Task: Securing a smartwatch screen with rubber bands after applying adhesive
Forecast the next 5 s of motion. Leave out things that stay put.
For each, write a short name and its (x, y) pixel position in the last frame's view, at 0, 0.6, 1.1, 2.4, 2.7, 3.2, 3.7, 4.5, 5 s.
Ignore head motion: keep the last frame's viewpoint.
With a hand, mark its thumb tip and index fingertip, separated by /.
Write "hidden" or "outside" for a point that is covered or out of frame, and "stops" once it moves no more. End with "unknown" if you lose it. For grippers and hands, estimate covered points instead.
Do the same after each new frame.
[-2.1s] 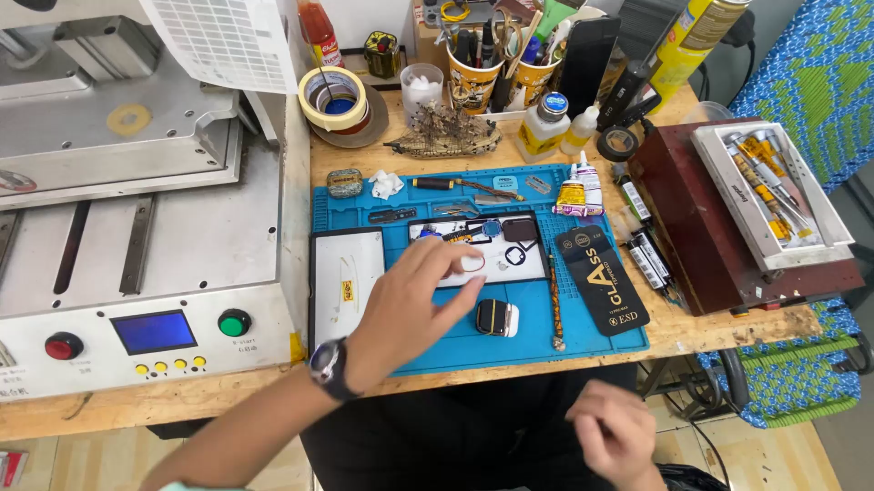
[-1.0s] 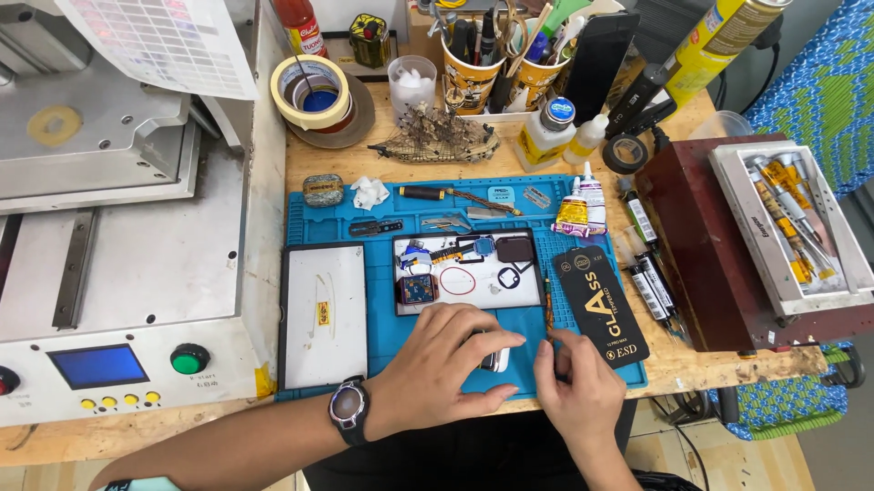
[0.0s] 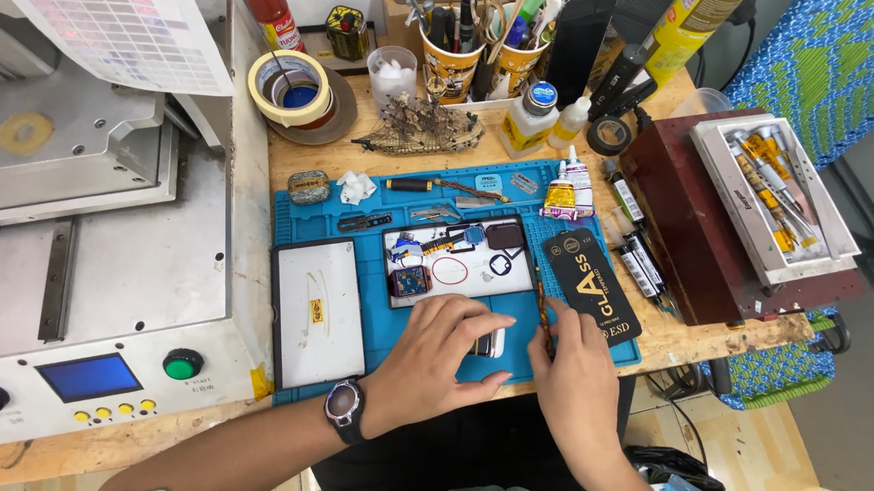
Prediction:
watch screen banded to a copper wire spool: (486, 342) (483, 335) (496, 339) (440, 295) (423, 287) (425, 300) stops
pick tool with orange and black patterned handle: (542, 310) (668, 417) (643, 434) (688, 291) (652, 314) (654, 355) (650, 370) (640, 385) (643, 396)
left hand: (507, 375)/(508, 320) (505, 364)/(495, 296) (512, 356)/(509, 315) (450, 307)/(463, 270) (436, 298)/(438, 252) (438, 308)/(438, 268) stops
right hand: (541, 333)/(549, 302) (671, 383)/(676, 379) (608, 355)/(595, 349) (605, 294)/(568, 283) (525, 300)/(500, 286) (512, 321)/(496, 302) (495, 334)/(484, 306) (495, 339)/(481, 312) (494, 345)/(481, 318)

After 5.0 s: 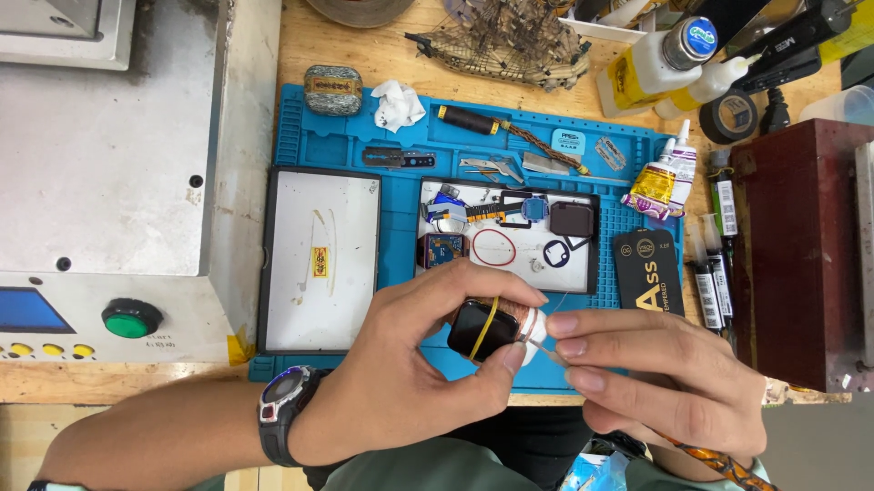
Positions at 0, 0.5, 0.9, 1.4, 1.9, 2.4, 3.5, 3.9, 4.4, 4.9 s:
watch screen banded to a copper wire spool: (494, 330) (493, 331) (493, 331) (491, 329) (491, 330) (488, 330) (486, 313) (479, 298) (485, 305) (492, 340)
pick tool with orange and black patterned handle: (690, 451) (687, 453) (686, 454) (685, 454) (682, 457) (679, 458) outside (775, 408) (736, 391) outside
left hand: (517, 348)/(536, 301) (516, 345)/(535, 304) (515, 348)/(534, 301) (515, 344)/(533, 302) (513, 343)/(531, 308) (510, 344)/(528, 309) (503, 319)/(516, 286) (493, 304)/(501, 272) (499, 313)/(507, 279) (511, 349)/(524, 308)
right hand: (592, 420)/(582, 378) (587, 423)/(575, 380) (591, 423)/(577, 378) (583, 422)/(574, 376) (583, 420)/(571, 376) (581, 422)/(571, 379) (777, 393)/(764, 350) (729, 355)/(724, 344) (690, 346)/(684, 336) (802, 414)/(764, 378)

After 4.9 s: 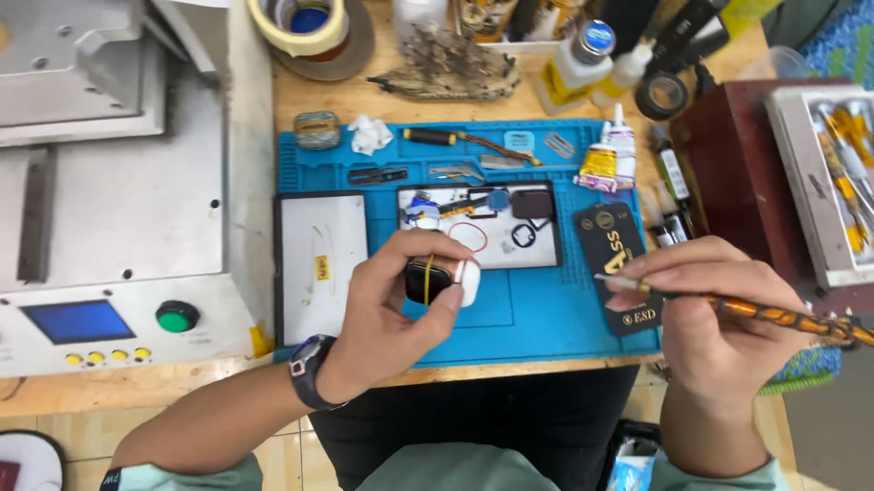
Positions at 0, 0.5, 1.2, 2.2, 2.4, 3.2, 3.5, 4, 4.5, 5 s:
pick tool with orange and black patterned handle: (744, 308) (601, 313) (583, 349) (584, 357) (586, 359) (585, 360) (586, 361) (570, 277) stops
left hand: (458, 287)/(462, 253) (449, 286)/(443, 251) (451, 293)/(448, 256) (452, 289)/(449, 257) (451, 288)/(448, 260) (455, 289)/(447, 262) (454, 290)/(448, 260) (469, 300)/(442, 239) (475, 305)/(451, 248) (476, 307)/(460, 260)
right hand: (680, 295)/(659, 279) (532, 315)/(512, 295) (520, 346)/(497, 306) (514, 341)/(505, 309) (512, 342)/(503, 310) (512, 341)/(503, 310) (516, 343)/(506, 311) (510, 275)/(544, 253) (500, 283)/(549, 259) (502, 287)/(553, 268)

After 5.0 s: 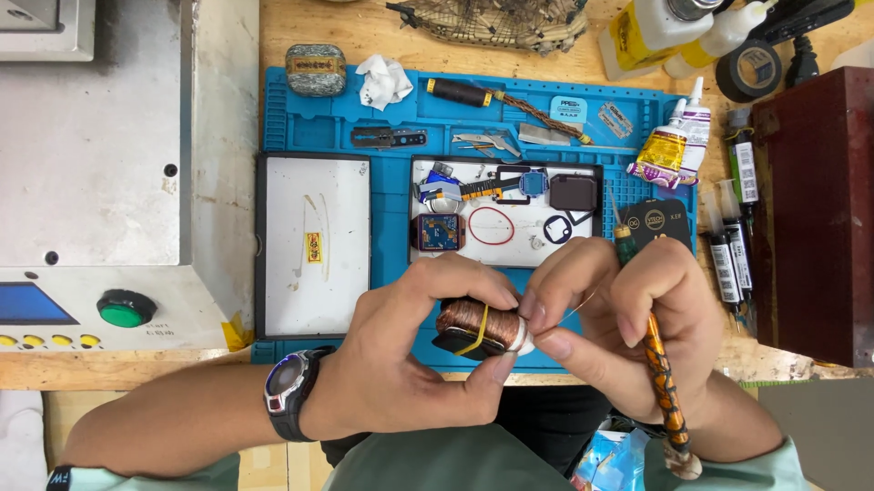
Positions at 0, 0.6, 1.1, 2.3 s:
right hand: (551, 337)/(631, 326) (547, 337)/(622, 328) (544, 342)/(615, 337) (539, 340)/(604, 330)

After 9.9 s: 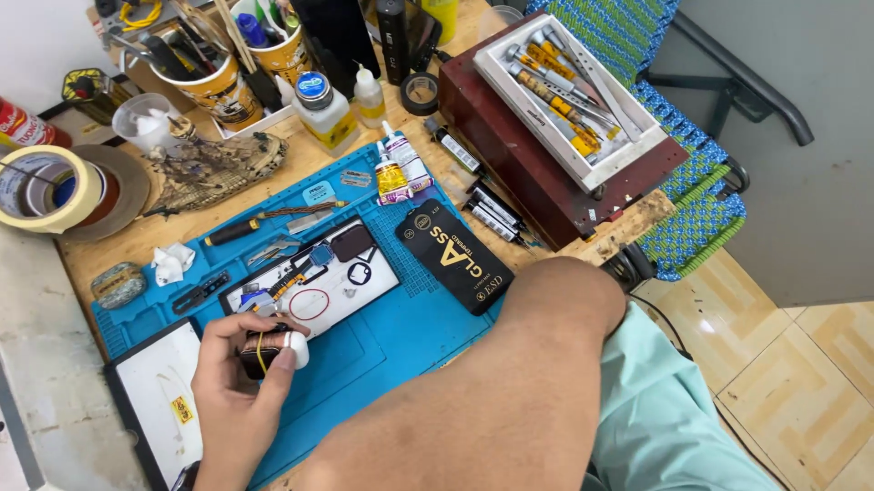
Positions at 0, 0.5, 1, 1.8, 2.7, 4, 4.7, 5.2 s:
watch screen banded to a copper wire spool: (273, 353) (268, 355) (268, 352) (259, 363) (253, 362) (146, 437) (177, 438) (194, 432)
pick tool with orange and black patterned handle: hidden hidden hidden (529, 300) (508, 306) (289, 377) (307, 405) (306, 403)
left hand: (288, 348)/(269, 328) (284, 349)/(263, 327) (284, 349)/(265, 328) (276, 357)/(253, 338) (269, 358)/(244, 341) (184, 436)/(128, 417) (216, 442)/(164, 430) (237, 432)/(181, 426)

